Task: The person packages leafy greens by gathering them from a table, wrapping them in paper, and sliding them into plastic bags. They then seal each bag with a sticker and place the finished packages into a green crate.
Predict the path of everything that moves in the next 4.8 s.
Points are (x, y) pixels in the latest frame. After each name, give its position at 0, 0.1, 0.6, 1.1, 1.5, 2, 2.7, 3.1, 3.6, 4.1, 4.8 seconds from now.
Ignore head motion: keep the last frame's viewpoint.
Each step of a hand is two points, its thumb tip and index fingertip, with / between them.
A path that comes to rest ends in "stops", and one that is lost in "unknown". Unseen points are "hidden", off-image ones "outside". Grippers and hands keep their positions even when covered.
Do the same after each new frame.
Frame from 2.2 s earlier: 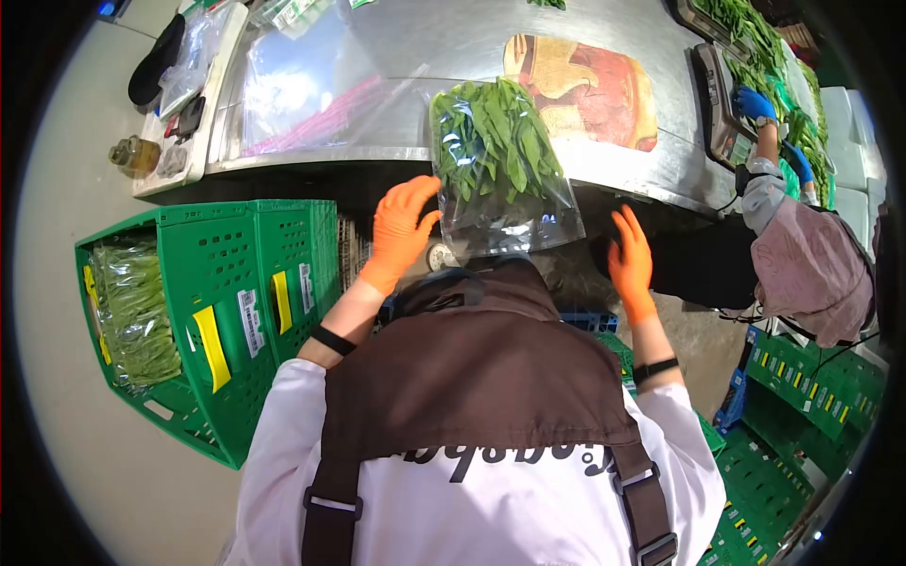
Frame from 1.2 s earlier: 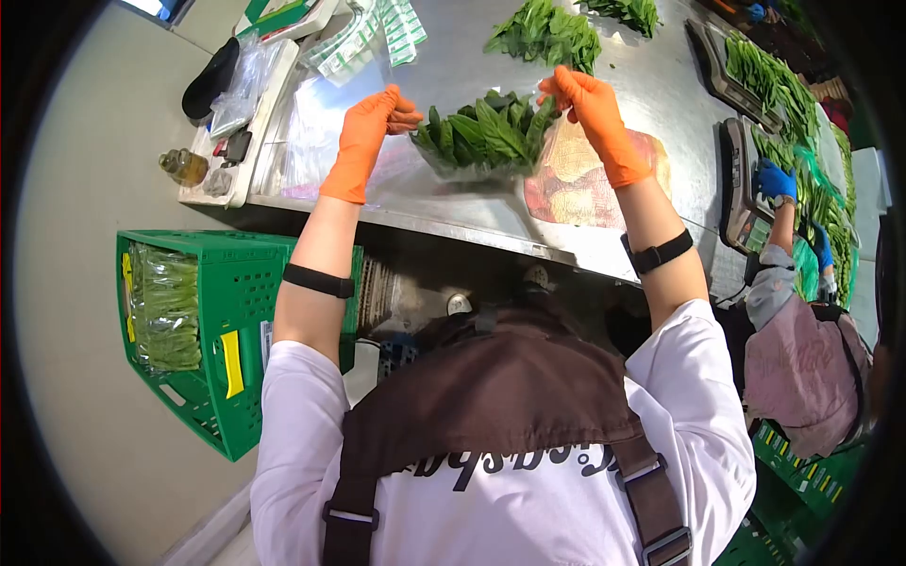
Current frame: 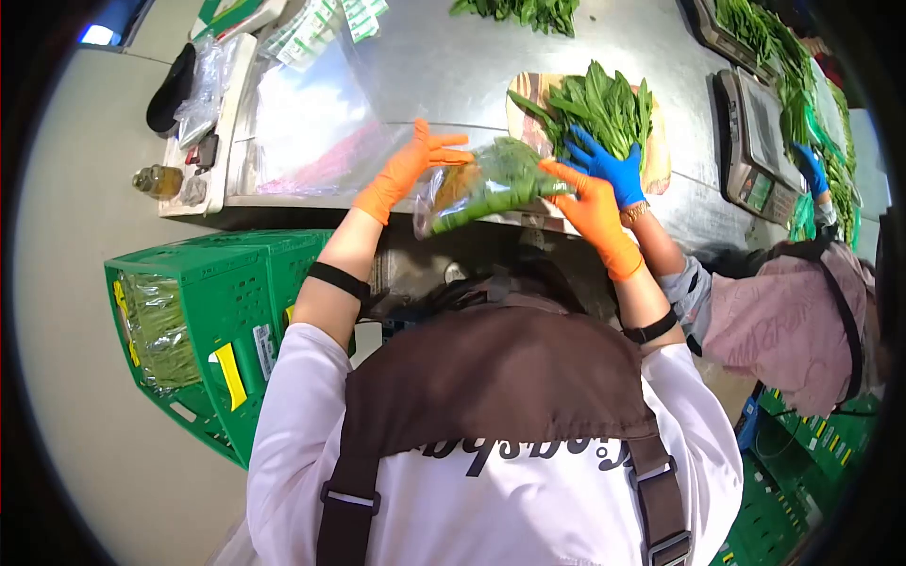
clear bag of leafy greens: (491, 184) (483, 177) (476, 201) (210, 266) (153, 371) (160, 375) (158, 329) stops
printed wrapping sheet: (583, 134) (583, 134) (583, 134) (583, 134) hidden hidden (587, 157) (588, 166) (562, 121) (524, 143) (400, 167)
bunch of leafy greens: (595, 113) (595, 113) (595, 113) (595, 113) hidden hidden (594, 131) (606, 131) (589, 93) (516, 146) (362, 161)
left hand: (431, 128)/(465, 147) (391, 100)/(453, 121) (440, 240)/(432, 195) (273, 331)/(280, 302) (315, 387)/(320, 370) (324, 362)/(332, 348) (492, 186)/(501, 183) (531, 159)/(512, 148) (527, 120)/(534, 98) (501, 155)/(508, 142) (347, 146)/(345, 147)
right hand: (548, 194)/(546, 164) (548, 148)/(550, 147) (530, 96)/(524, 41) (189, 311)/(137, 265) (146, 367)/(128, 377) (175, 370)/(169, 368) (648, 171)/(639, 171) (672, 153)/(671, 133) (607, 149)/(605, 142) (542, 151)/(537, 149) (409, 167)/(402, 157)

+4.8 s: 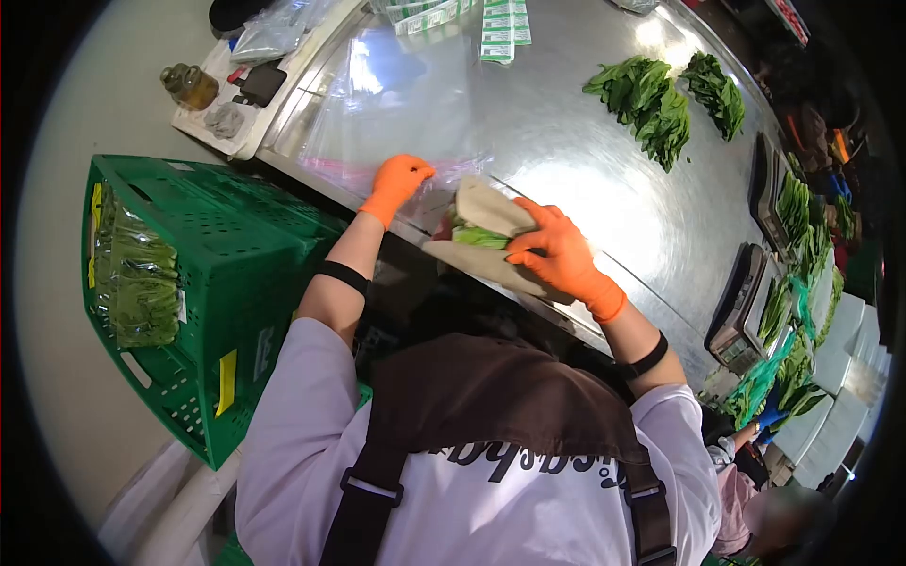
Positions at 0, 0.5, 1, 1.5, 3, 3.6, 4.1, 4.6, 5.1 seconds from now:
printed wrapping sheet: (498, 243) (498, 242) (494, 250) (504, 237) (591, 278) (584, 246) (551, 243) (588, 236) (596, 265)
bunch of leafy greens: (484, 236) (483, 236) (477, 248) (494, 221) hidden (618, 227) (551, 245) (600, 243) (606, 271)
clear plastic bag: (403, 120) (405, 124) (415, 125) (414, 119) (600, 190) (607, 204) (564, 224) (592, 254) (601, 279)
left hand: (433, 172)/(427, 169) (443, 175)/(440, 175) (454, 182)/(447, 179) (465, 166)/(456, 166) (602, 244)/(599, 240) (579, 235)/(593, 237) (519, 221)/(522, 234) (552, 196)/(547, 244) (558, 223)/(544, 267)
right hand: (518, 258)/(516, 246) (511, 262)/(511, 248) (511, 273)/(509, 262) (522, 254)/(522, 240) (608, 268)/(604, 266) (609, 253)/(610, 247) (609, 249)/(606, 246) (658, 234)/(644, 260) (676, 282)/(673, 290)

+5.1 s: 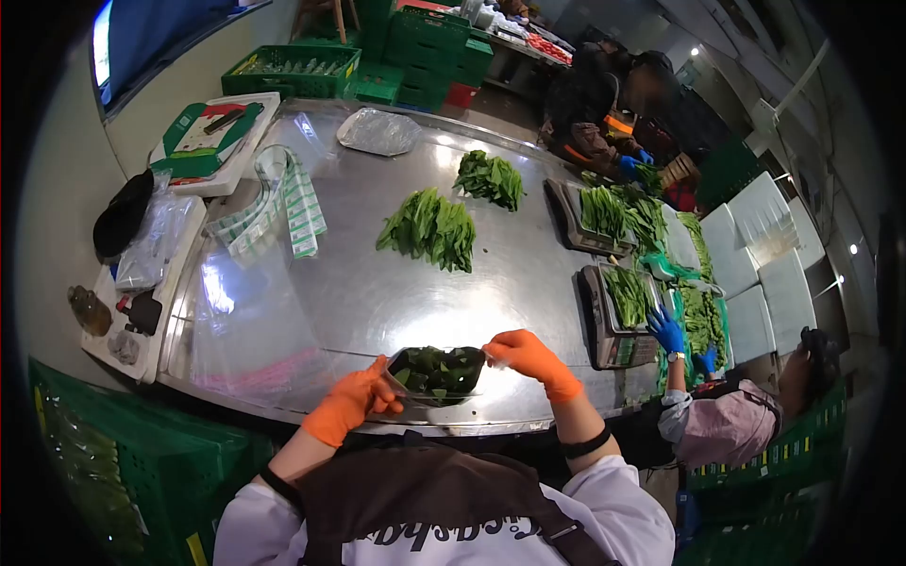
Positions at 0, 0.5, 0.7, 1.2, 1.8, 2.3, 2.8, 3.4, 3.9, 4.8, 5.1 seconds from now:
printed wrapping sheet: (436, 374) (476, 378) (487, 359) (654, 275) (486, 363) stops
bunch of leafy greens: (436, 372) (470, 375) (465, 353) (440, 393) (450, 370) (481, 387) (431, 405) (422, 409) stops
clear plastic bag: (432, 379) (448, 386) (452, 371) (435, 397) (448, 362) (478, 386) (431, 413) (425, 425) (424, 424) (421, 417) (424, 430)
left hand: (380, 358)/(389, 394) (417, 360)/(420, 397) (396, 341)/(405, 394) (402, 379)/(396, 417) (364, 312)/(372, 337) (395, 360)/(404, 393) (393, 455)/(394, 462) (389, 472)/(391, 483) (424, 462)/(430, 453) (427, 472)/(436, 462) (389, 468)/(372, 452)
right hand: (488, 346)/(493, 353) (478, 407)/(489, 397) (486, 389)/(488, 381) (609, 344)/(624, 324) (472, 386)/(464, 376) (501, 400)/(495, 389) (483, 450)/(481, 443) (491, 483)/(490, 487) (432, 469)/(427, 454) (405, 411)/(402, 388) (441, 487)/(435, 468)

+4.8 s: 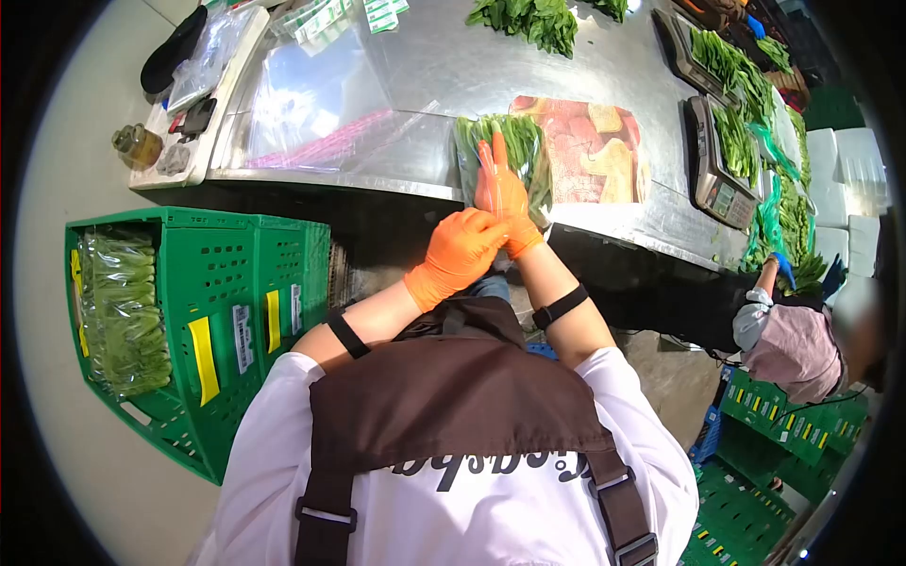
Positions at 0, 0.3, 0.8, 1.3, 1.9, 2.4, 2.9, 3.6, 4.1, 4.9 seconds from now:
bunch of leafy greens: (504, 163) (503, 170) (504, 173) (505, 181) (504, 179) (508, 161) (511, 136) (514, 192) (536, 183) (483, 206)
clear plastic bag: (504, 173) (505, 189) (505, 195) (506, 201) (504, 202) (508, 165) (514, 133) (514, 193) (537, 183) (483, 206)
left hand: (501, 239)/(515, 224) (454, 233)/(437, 214) (454, 241)/(455, 253) (450, 256)/(454, 262) (439, 254)/(444, 262) (447, 176)/(447, 173) (443, 79)/(447, 92) (479, 161)/(464, 156) (514, 165)/(519, 161) (451, 258)/(434, 197)
right hand: (485, 173)/(484, 143) (513, 272)/(511, 240) (570, 238)/(566, 240) (487, 277)/(485, 269) (577, 395)/(579, 390) (580, 181)/(578, 175) (583, 89)/(578, 98) (563, 198)/(562, 217) (571, 234)/(566, 189) (554, 162)/(543, 167)

